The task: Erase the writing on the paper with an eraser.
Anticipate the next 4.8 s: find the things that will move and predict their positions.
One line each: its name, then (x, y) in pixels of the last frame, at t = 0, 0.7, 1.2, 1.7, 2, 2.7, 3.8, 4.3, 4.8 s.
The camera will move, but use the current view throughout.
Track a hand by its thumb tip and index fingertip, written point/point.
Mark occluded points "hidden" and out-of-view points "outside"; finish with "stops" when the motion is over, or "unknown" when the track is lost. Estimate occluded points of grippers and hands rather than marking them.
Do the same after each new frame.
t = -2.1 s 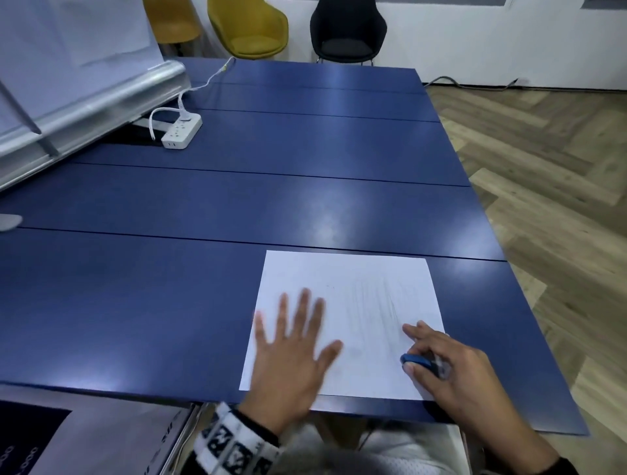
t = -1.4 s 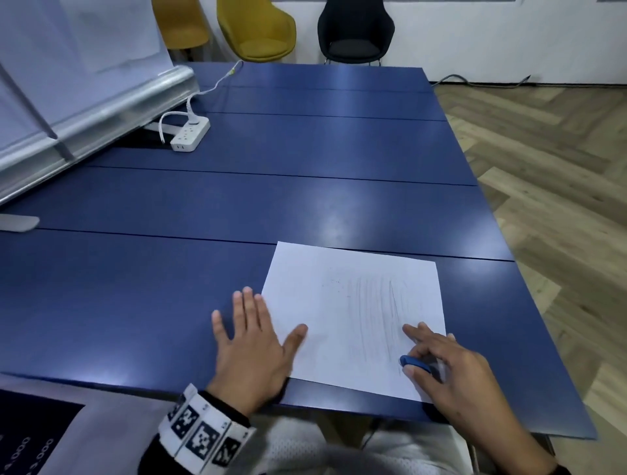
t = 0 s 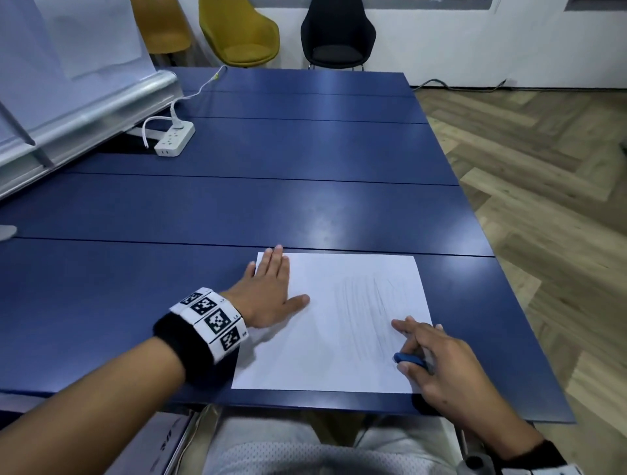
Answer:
blue eraser: (410, 360) (342, 274) (338, 292) (337, 287) (336, 297) (347, 349) (346, 327) (341, 297) (339, 304)
left hand: (308, 297)/(286, 255) (311, 351)/(323, 265) stops
right hand: (400, 362)/(393, 346) (341, 277)/(347, 277) (341, 299)/(341, 298) (340, 295)/(342, 294) (340, 310)/(341, 306) (348, 362)/(347, 355) (347, 346)/(347, 337) (344, 308)/(343, 304) (343, 311)/(344, 305)

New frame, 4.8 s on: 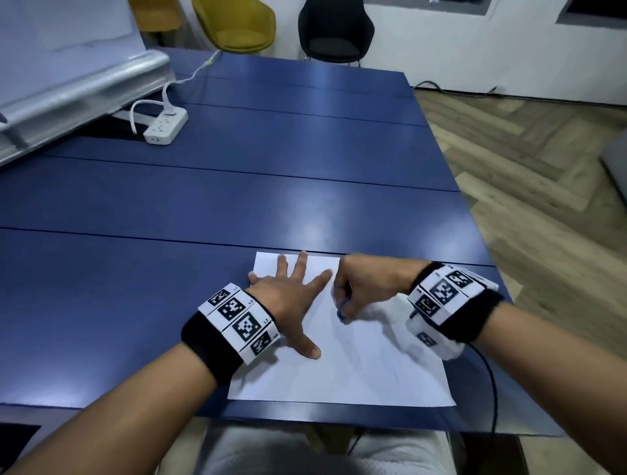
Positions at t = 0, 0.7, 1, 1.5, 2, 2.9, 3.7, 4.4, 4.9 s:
blue eraser: (342, 311) (346, 278) (346, 278) (348, 316) (349, 324) (356, 326) (359, 354) (346, 292) (338, 296)
right hand: (346, 320)/(347, 314) (348, 288)/(351, 284) (349, 289)/(352, 284) (353, 331)/(353, 318) (352, 341)/(356, 329) (358, 340)/(361, 334) (364, 367)/(365, 359) (349, 304)/(350, 299) (341, 304)/(340, 302)

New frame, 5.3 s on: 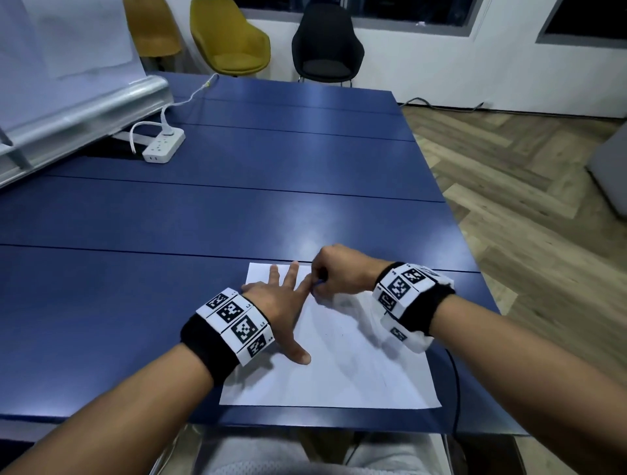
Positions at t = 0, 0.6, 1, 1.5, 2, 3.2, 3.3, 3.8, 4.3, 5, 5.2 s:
blue eraser: (316, 282) (395, 370) (399, 373) (398, 374) (396, 373) (398, 373) (398, 373) (398, 340) (353, 282) (346, 288) (342, 282)
left hand: (301, 366)/(313, 275) (297, 357)/(295, 282) (394, 372)/(369, 373) (388, 401)/(353, 360) (265, 322)/(217, 293) (354, 364)/(349, 310) (326, 340)/(307, 289) (327, 342)/(325, 270) (325, 352)/(332, 273) stops
right hand: (320, 298)/(324, 294) (384, 374)/(387, 372) (390, 376)/(382, 339) (388, 378)/(383, 347) (386, 379)/(385, 358) (386, 377)/(392, 376) (387, 377)/(395, 378) (389, 348)/(394, 346) (357, 291)/(352, 283) (354, 293)/(347, 293) (346, 288)/(343, 287)

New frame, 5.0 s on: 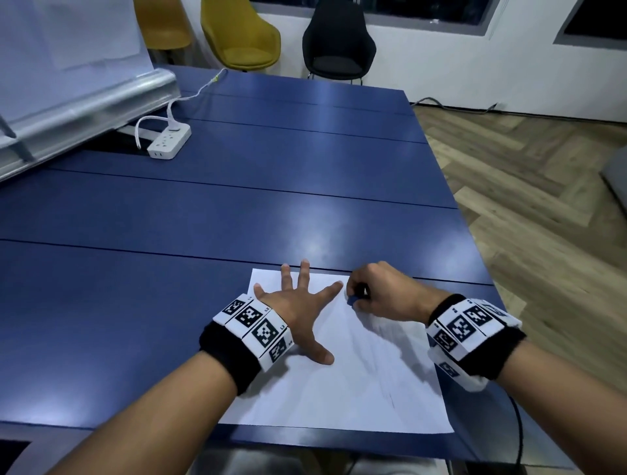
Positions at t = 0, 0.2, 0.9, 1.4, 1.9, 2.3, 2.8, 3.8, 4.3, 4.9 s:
blue eraser: (353, 299) (349, 291) (348, 316) (352, 359) (347, 297) (351, 292) (355, 319) (360, 349) (355, 346) (348, 365)
right hand: (361, 303)/(354, 304) (353, 298)/(350, 297) (355, 320)/(349, 319) (359, 365)/(355, 365) (352, 301)/(350, 298) (355, 295)/(352, 292) (361, 323)/(358, 319) (368, 348)/(363, 345) (363, 348)/(359, 347) (360, 366)/(354, 368)

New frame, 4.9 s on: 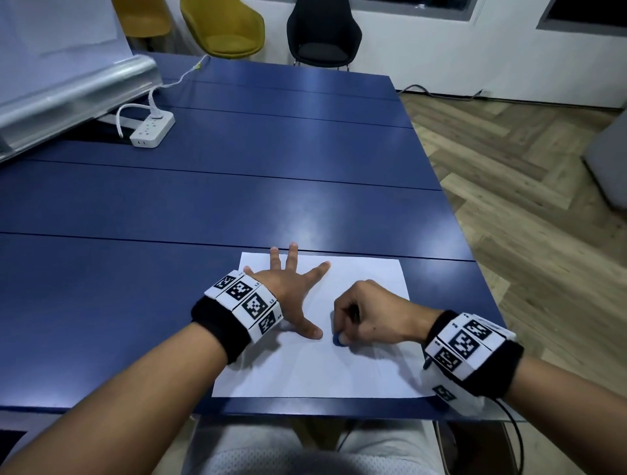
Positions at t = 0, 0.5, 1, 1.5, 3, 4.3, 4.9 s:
blue eraser: (337, 339) (344, 359) (342, 290) (337, 288) (348, 306) (356, 302) (352, 319)
right hand: (348, 339)/(342, 341) (355, 358)/(347, 357) (350, 292)/(347, 289) (341, 288)/(340, 285) (353, 307)/(353, 305) (362, 302)/(359, 301) (359, 319)/(356, 317)

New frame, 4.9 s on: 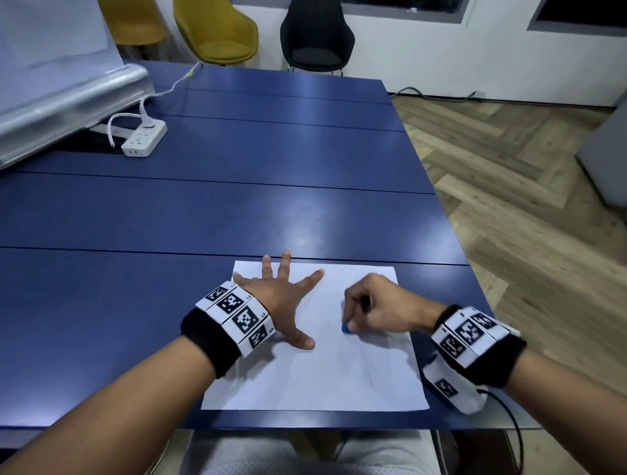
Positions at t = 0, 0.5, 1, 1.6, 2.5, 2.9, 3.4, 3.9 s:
blue eraser: (346, 327) (351, 318) (349, 324) (353, 343) (340, 287) (345, 349) (393, 370) (406, 387)
left hand: (309, 352)/(318, 270) (308, 353)/(320, 271) (308, 353)/(319, 271) (307, 351)/(319, 271) (306, 352)/(320, 271) (307, 352)/(319, 271) (308, 352)/(319, 271) (325, 333)/(311, 274)
right hand: (352, 327)/(350, 325) (357, 316)/(354, 315) (354, 325)/(354, 325) (360, 343)/(357, 343) (345, 289)/(345, 287) (350, 347)/(348, 348) (387, 375)/(387, 371) (400, 389)/(396, 388)

